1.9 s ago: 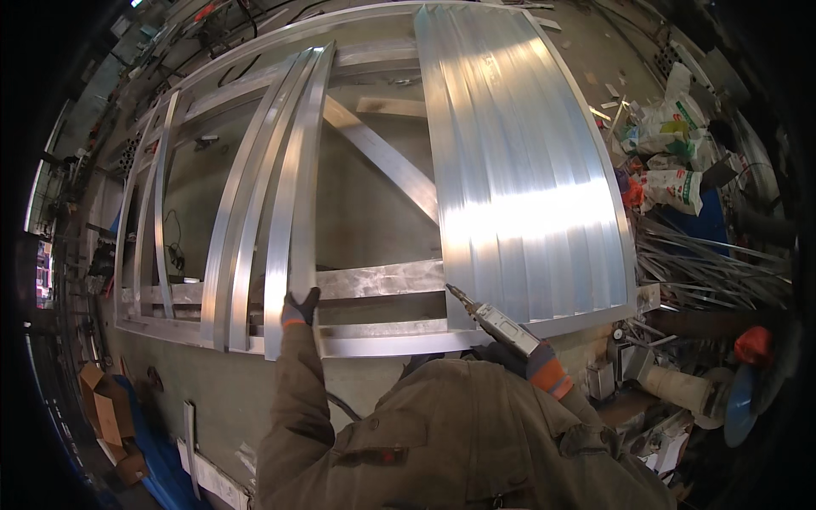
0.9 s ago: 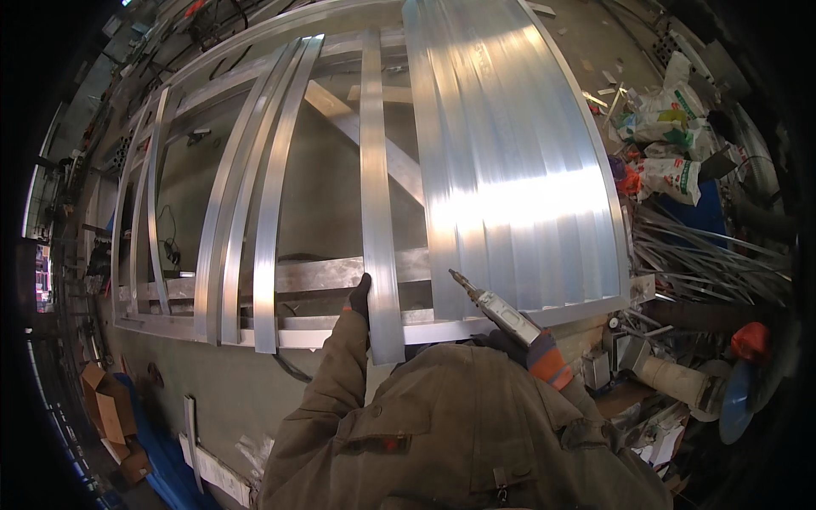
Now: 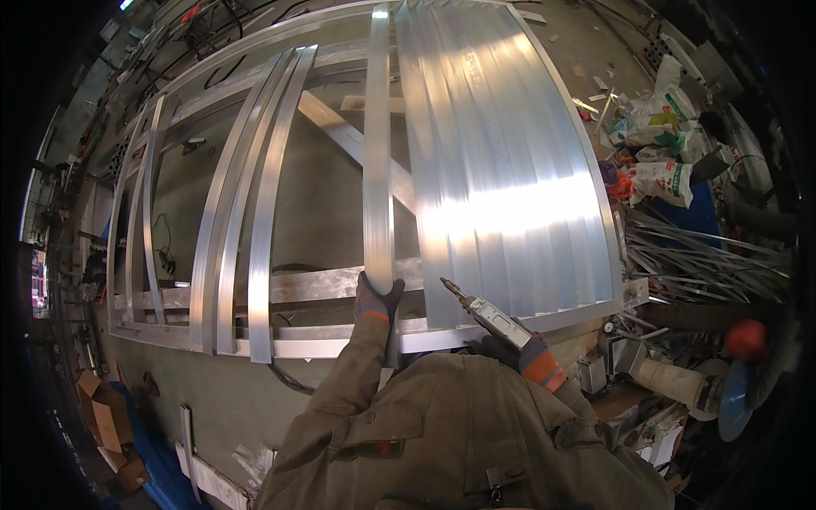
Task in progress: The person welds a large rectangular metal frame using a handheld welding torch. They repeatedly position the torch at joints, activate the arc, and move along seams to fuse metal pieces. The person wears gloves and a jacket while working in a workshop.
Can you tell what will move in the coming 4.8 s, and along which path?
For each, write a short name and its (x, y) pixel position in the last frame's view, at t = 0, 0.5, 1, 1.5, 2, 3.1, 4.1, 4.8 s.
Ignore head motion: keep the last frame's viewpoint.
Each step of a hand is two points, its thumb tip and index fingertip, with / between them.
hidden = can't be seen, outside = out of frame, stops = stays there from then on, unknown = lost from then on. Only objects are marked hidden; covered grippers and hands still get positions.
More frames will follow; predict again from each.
handheld welding torch: (497, 321) (504, 323) (505, 318) (500, 317) (505, 313) (506, 321) (485, 339) (492, 316)
long aluminum slat: (377, 166) (387, 165) (386, 164) (384, 163) (390, 155) (393, 207) (399, 216) (399, 216)
left hand: (402, 282)/(374, 274) (413, 271)/(381, 261) (412, 267)/(381, 258) (414, 268)/(384, 260) (414, 258)/(383, 247) (415, 251)/(381, 244) (420, 258)/(386, 249) (422, 257)/(382, 247)
right hand: (487, 325)/(489, 303) (496, 329)/(498, 309) (498, 325)/(501, 306) (491, 318)/(493, 299) (498, 319)/(500, 301) (500, 339)/(500, 323) (508, 349)/(502, 342) (510, 333)/(506, 325)

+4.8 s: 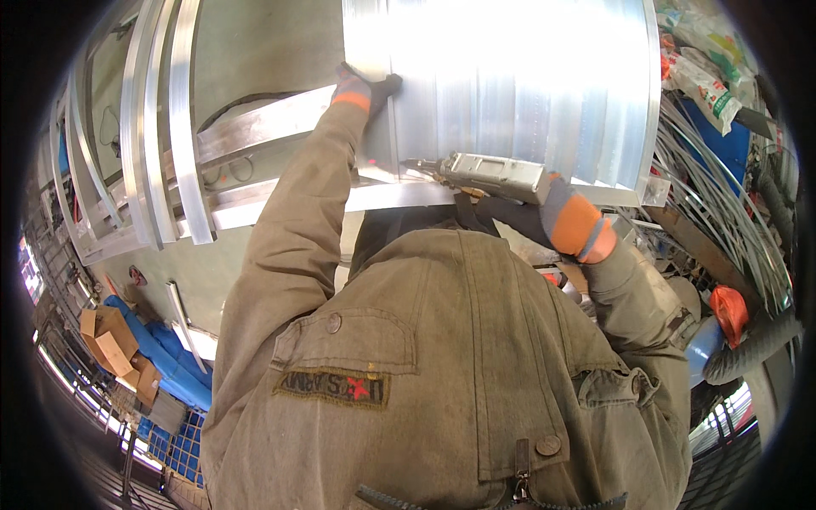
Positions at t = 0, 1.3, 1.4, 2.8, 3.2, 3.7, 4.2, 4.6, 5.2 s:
handheld welding torch: (488, 175) (393, 144) (395, 145) (412, 138) (413, 137) (418, 136) (422, 136) (432, 137) (493, 151)
long aluminum slat: (366, 25) (281, 64) (272, 69) (278, 73) (276, 78) (274, 83) (278, 83) (283, 83) outside
left hand: (397, 77)/(342, 65) (410, 83)/(360, 67) (408, 82)/(356, 68) (411, 80)/(353, 65) (411, 80)/(353, 65) (411, 77)/(350, 65) (411, 79)/(347, 64) (413, 83)/(348, 63) (260, 99)/(222, 101)
right hand: (510, 207)/(505, 190) (396, 173)/(405, 162) (397, 175)/(405, 163) (422, 171)/(412, 163) (416, 171)/(421, 163) (421, 173)/(431, 164) (421, 173)/(420, 161) (439, 172)/(439, 163) (483, 183)/(483, 142)

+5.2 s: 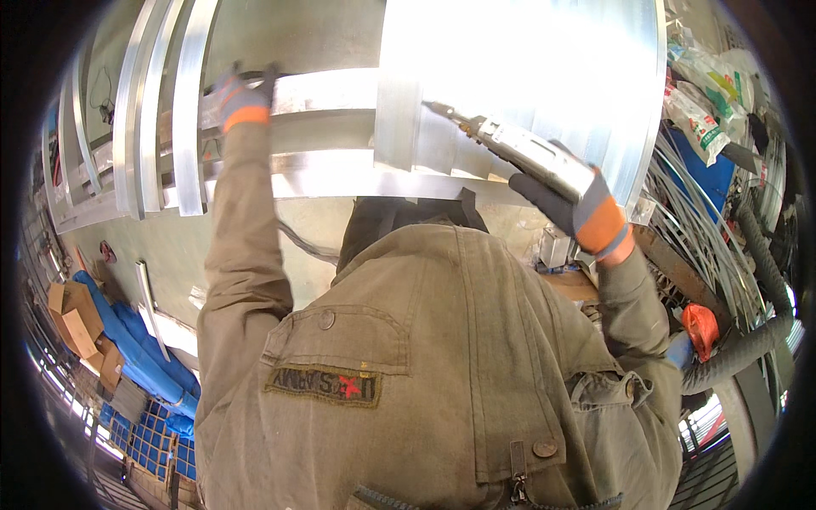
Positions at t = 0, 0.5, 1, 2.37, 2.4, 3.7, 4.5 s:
handheld welding torch: (525, 153) (484, 182) (472, 178) (481, 192) (482, 192) (505, 170) (426, 115)
long aluminum slat: (191, 54) (175, 3) outside outside outside outside (345, 13)
left hand: (276, 69)/(234, 65) (216, 105)/(180, 115) (273, 101)/(243, 109) (365, 37)/(316, 37) (366, 33)/(316, 34) (381, 53)/(332, 42) (393, 54)/(342, 42)
right hand: (513, 182)/(516, 143) (466, 214)/(475, 187) (453, 210)/(468, 185) (463, 214)/(475, 191) (464, 214)/(476, 191) (498, 199)/(496, 172) (424, 152)/(417, 132)

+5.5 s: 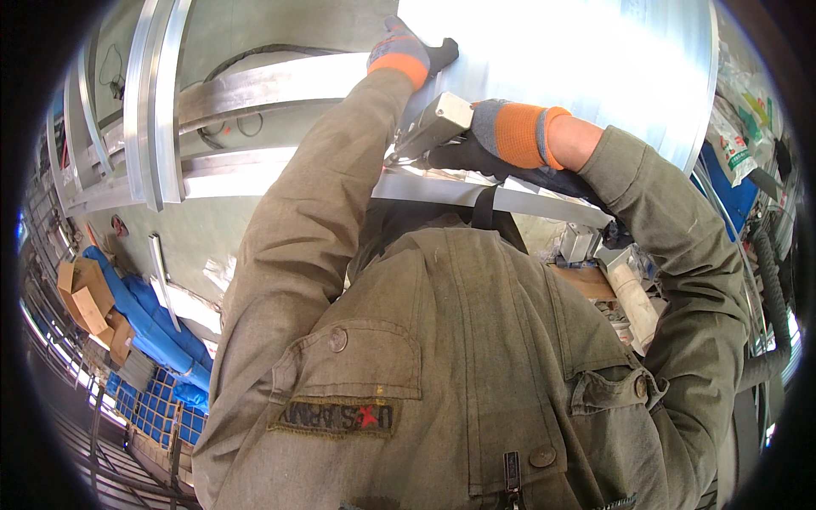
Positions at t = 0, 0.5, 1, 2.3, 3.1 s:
handheld welding torch: (433, 129) (433, 129) (437, 128) (458, 129) (470, 131)
right hand: (448, 155)/(448, 148) (453, 153)/(448, 142) (464, 158)/(454, 147) (455, 163)/(454, 155) (475, 163)/(463, 155)

